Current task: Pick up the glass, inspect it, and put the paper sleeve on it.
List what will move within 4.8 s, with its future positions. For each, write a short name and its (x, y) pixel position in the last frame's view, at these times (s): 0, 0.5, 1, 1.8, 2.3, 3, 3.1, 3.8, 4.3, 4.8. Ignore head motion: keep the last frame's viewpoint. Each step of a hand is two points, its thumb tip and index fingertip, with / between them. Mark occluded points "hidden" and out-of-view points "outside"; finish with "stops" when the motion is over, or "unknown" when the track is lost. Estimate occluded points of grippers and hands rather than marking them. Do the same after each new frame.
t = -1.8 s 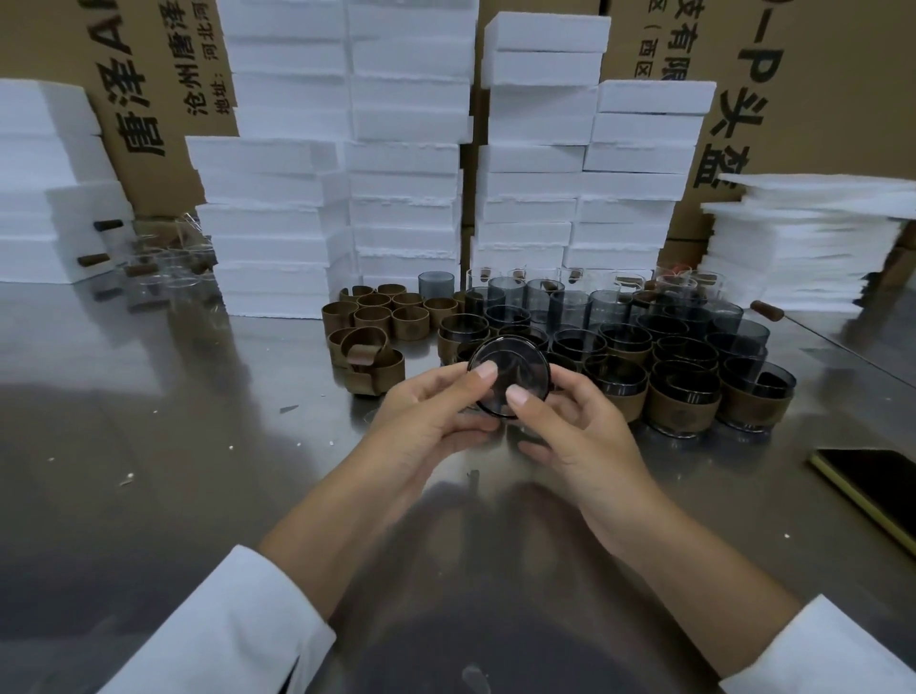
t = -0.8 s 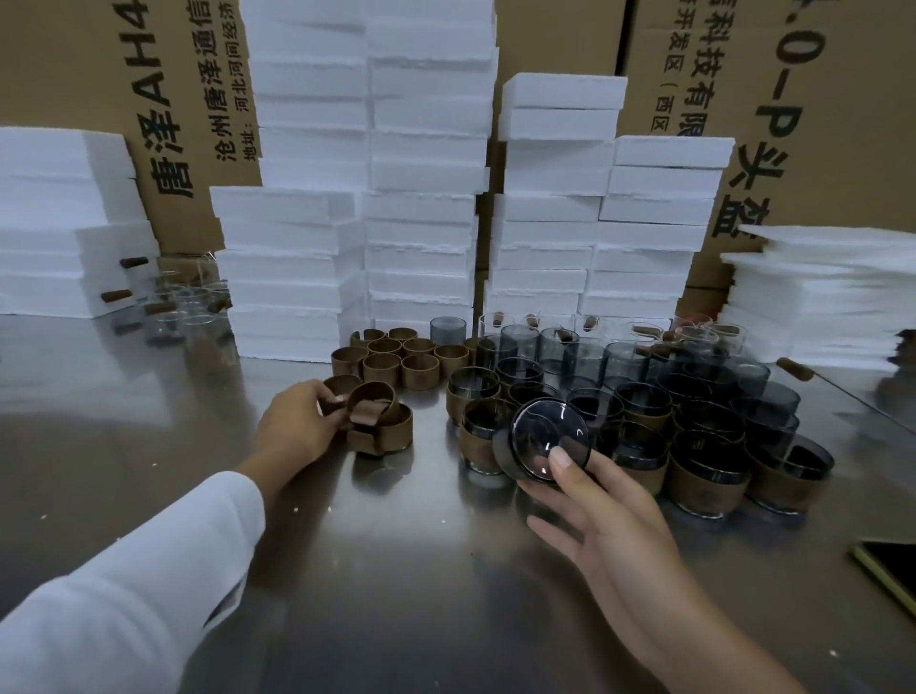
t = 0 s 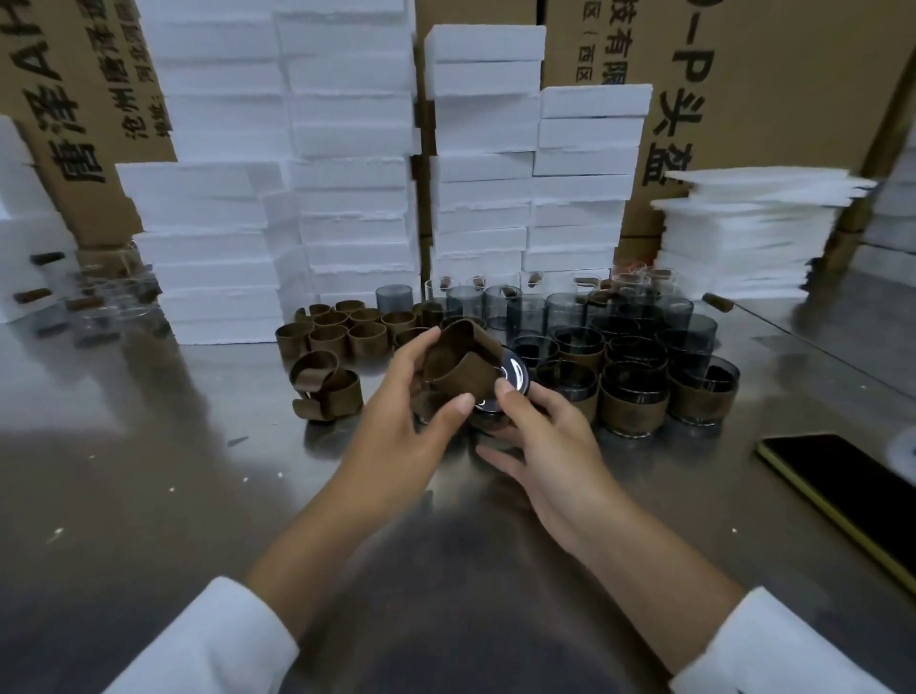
smoky grey glass: (498, 384) (470, 401) (476, 406) (478, 394) (474, 396) (458, 392) (453, 392) (461, 393) (482, 405) (475, 434)
brown paper sleeve: (462, 363) (454, 373) (474, 384) (481, 383) (480, 385) (463, 385) (460, 388) (468, 401) (482, 391) (483, 441)
left hand: (468, 397)/(449, 328) (482, 394)/(449, 330) (497, 418)/(472, 337) (482, 402)/(472, 348) (454, 389)/(476, 356) (448, 391)/(471, 382) (453, 388)/(469, 381) (439, 400)/(454, 368) (483, 434)/(444, 362) (447, 397)/(480, 415)
right hand: (492, 381)/(496, 374) (482, 389)/(477, 353) (499, 369)/(465, 356) (487, 375)/(468, 353) (494, 378)/(468, 357) (504, 364)/(450, 378) (507, 365)/(447, 378) (508, 368)/(468, 379) (507, 360)/(473, 366) (454, 443)/(492, 405)

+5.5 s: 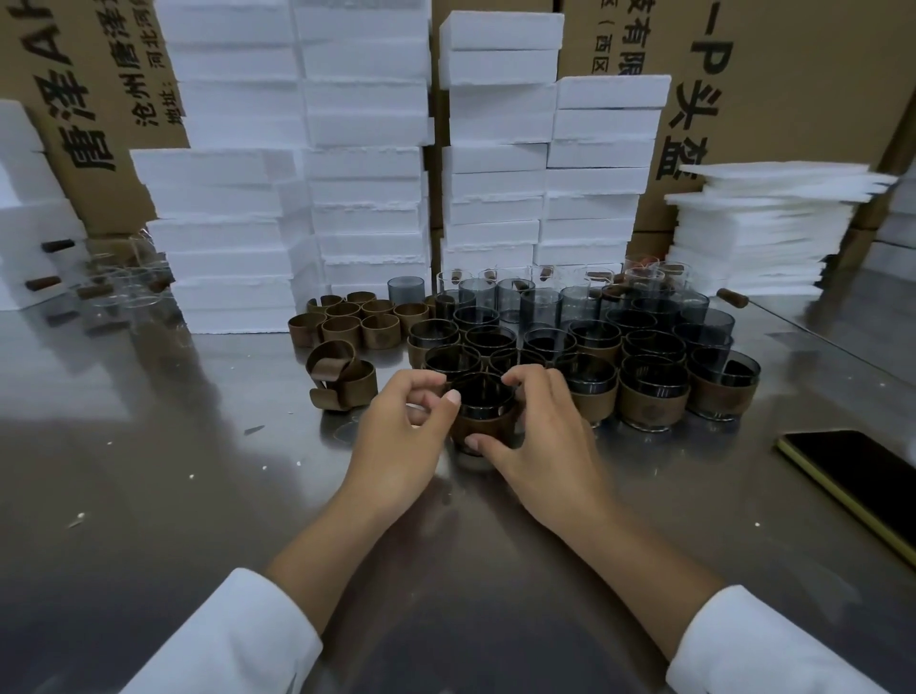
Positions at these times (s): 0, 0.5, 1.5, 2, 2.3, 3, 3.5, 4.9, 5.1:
smoky grey glass: (484, 415) (509, 376) (524, 363) stops
brown paper sleeve: (484, 425) (510, 390) (516, 390) (516, 390) hidden hidden hidden hidden hidden
smoky grey glass: (690, 310) (690, 310) (674, 317) (624, 252) (514, 392) (523, 410) (538, 405) stops
left hand: (456, 386)/(450, 374) (447, 389)/(456, 378) (442, 393)/(453, 379) (438, 381)/(443, 369) (470, 375)/(487, 356) (479, 373)/(479, 350) (513, 420)/(515, 363) (496, 395)/(521, 374) (487, 391)/(508, 355)
right hand: (465, 432)/(497, 375) (473, 366)/(479, 325) (657, 325)/(663, 316) (638, 255)/(639, 246) (500, 408)/(501, 388) (482, 414)/(511, 366) (490, 411)/(525, 358) stops

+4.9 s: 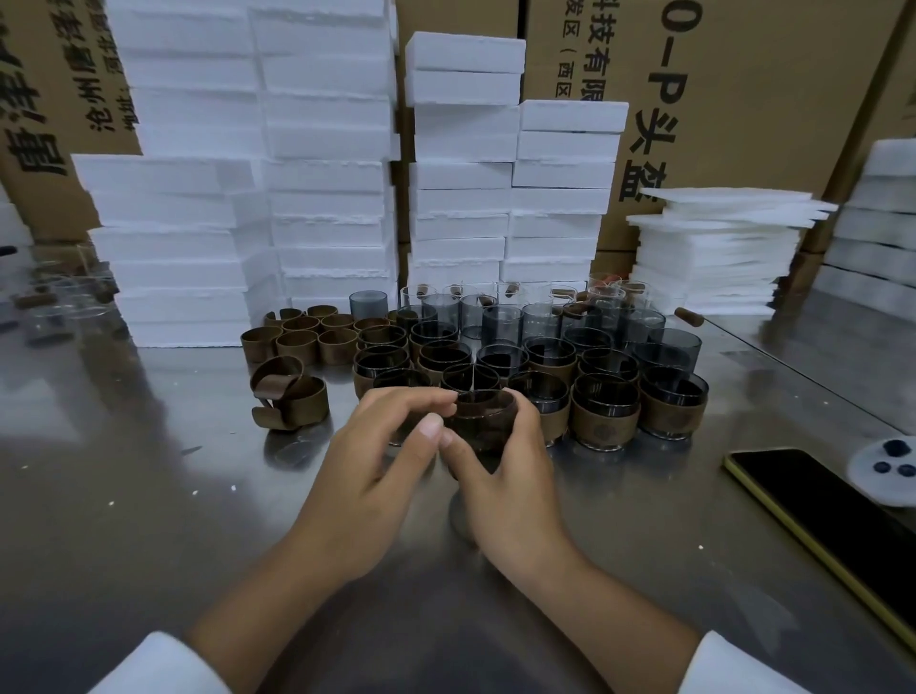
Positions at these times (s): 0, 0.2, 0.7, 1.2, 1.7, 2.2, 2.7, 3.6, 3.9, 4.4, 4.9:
smoky grey glass: (478, 431) (472, 430) (450, 437) (481, 435) (469, 427) (436, 422) (455, 414) (445, 417) (452, 416) (450, 410) (441, 424)
left hand: (432, 417)/(463, 393) (423, 412)/(450, 374) (431, 402)/(461, 372) (438, 410)/(480, 401) (453, 430)/(446, 375) (454, 446)/(433, 375) (488, 466)/(454, 370) (470, 467)/(443, 366) (481, 471)/(450, 368) (477, 460)/(446, 364) (462, 453)/(438, 372)
right hand: (436, 430)/(474, 386) (427, 432)/(469, 381) (404, 457)/(432, 388) (435, 429)/(469, 400) (427, 436)/(466, 381) (421, 466)/(456, 382) (494, 410)/(474, 404) (481, 410)/(431, 446) (486, 410)/(468, 413) (485, 405)/(435, 403) (481, 405)/(442, 423)

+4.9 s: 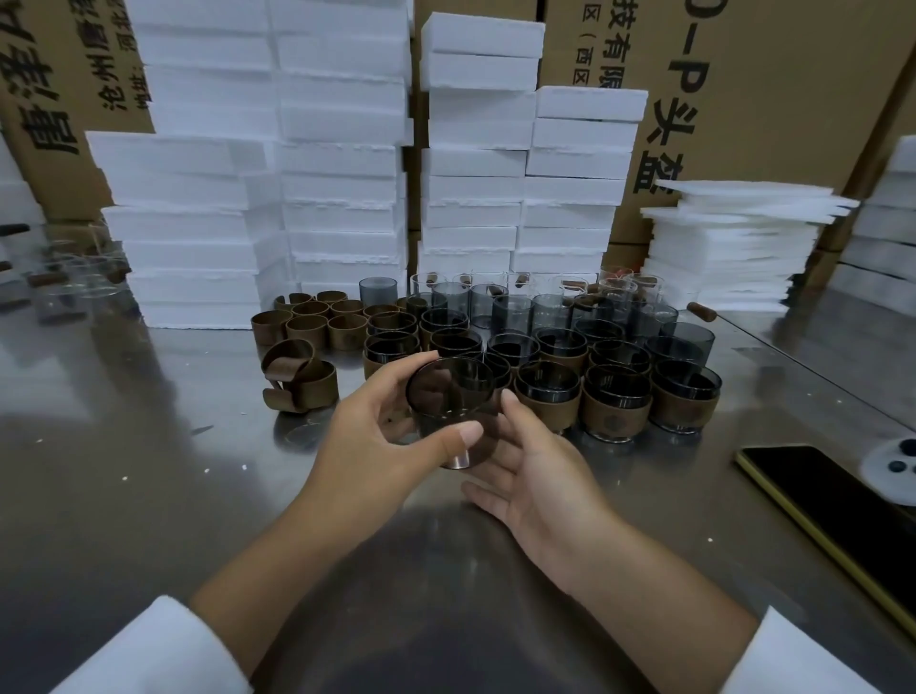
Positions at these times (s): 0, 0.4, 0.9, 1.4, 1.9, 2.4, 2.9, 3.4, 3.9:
smoky grey glass: (454, 409) (452, 417) (456, 410) (453, 396) (468, 411) (463, 398) (473, 407) stops
left hand: (475, 438)/(452, 357) (470, 403)/(454, 380) (460, 404)/(465, 389) (436, 382)/(465, 369) (471, 419)/(461, 388) (441, 389)/(470, 384) (447, 409)/(455, 384) stops
right hand: (493, 391)/(454, 408) (469, 404)/(444, 392) (465, 400)/(442, 393) (493, 381)/(430, 403) (470, 401)/(457, 390) (485, 390)/(448, 399) (480, 402)/(468, 391) (473, 401)/(441, 398) (482, 400)/(471, 381)

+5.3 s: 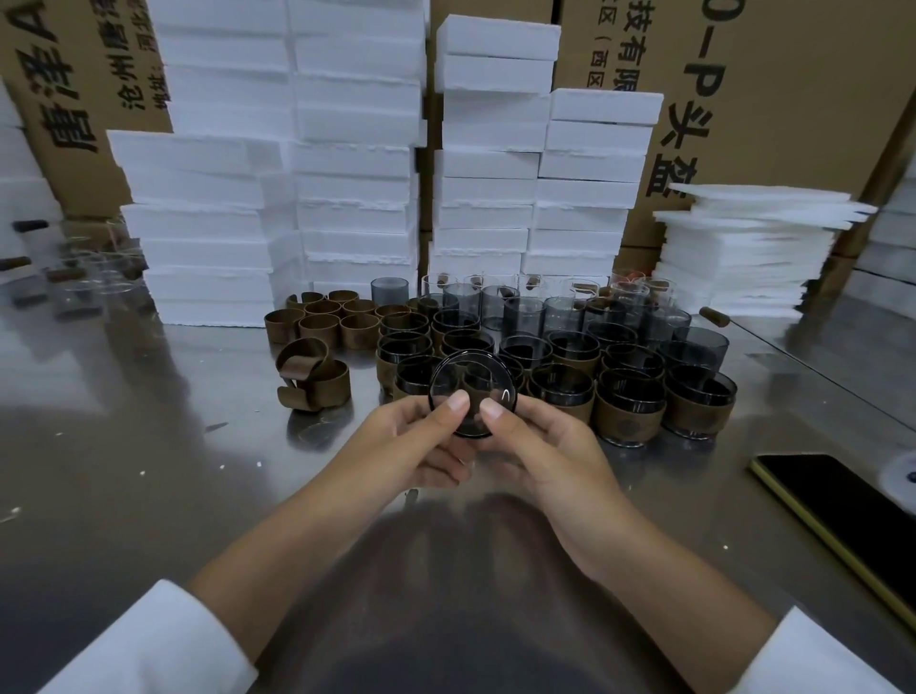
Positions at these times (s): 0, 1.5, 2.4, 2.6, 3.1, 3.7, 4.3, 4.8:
smoky grey glass: (472, 395) (487, 396) (483, 409) (489, 411) (495, 412) (506, 397) (503, 393) (491, 394)
brown paper sleeve: (359, 331) (371, 280) (488, 380) (493, 388) (500, 397) (510, 394) (508, 390) (496, 393)
left hand: (464, 398)/(474, 414) (392, 269)/(361, 304) (502, 408)/(474, 339) (503, 416)/(489, 347) (513, 425)/(494, 343) (503, 413)/(511, 374) (472, 390)/(489, 378) (470, 405)/(486, 385)
right hand: (482, 414)/(470, 398) (493, 399)/(475, 408) (490, 408)/(481, 402) (494, 403)/(493, 368) (528, 372)/(474, 367) (523, 385)/(488, 357) (519, 367)/(489, 366) (535, 375)/(477, 382)

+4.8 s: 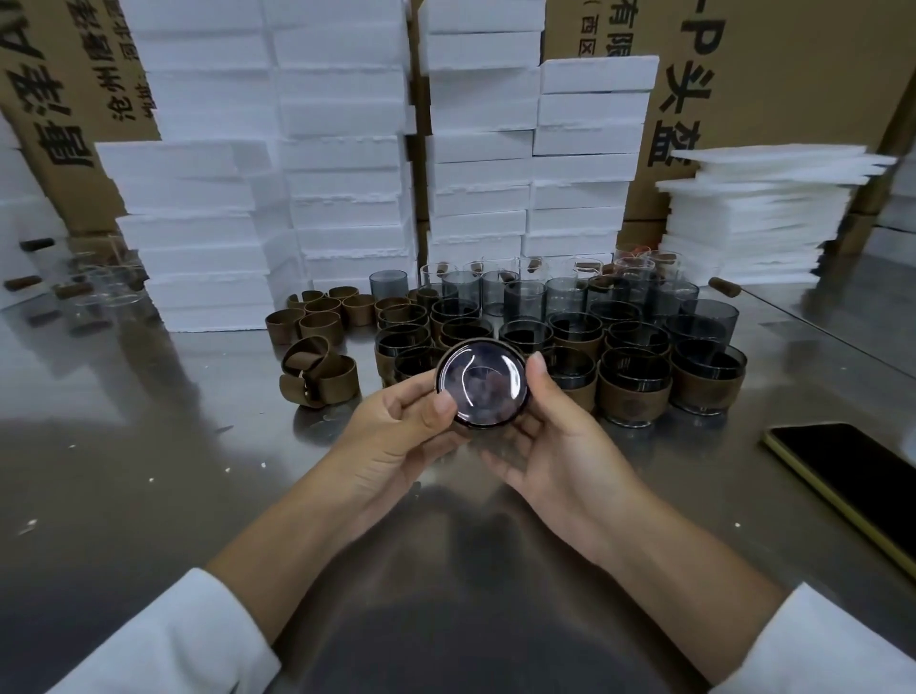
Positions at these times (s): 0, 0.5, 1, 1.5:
smoky grey glass: (484, 382) (489, 387) (486, 413) (493, 413)
brown paper sleeve: (484, 382) (485, 399) (467, 404) (493, 420)
left hand: (459, 396)/(480, 373) (451, 409)/(468, 375) (478, 441)/(465, 356) (471, 458)/(467, 377)
right hand: (528, 360)/(472, 371) (524, 364)/(478, 375) (520, 354)/(454, 392) (467, 436)/(498, 373)

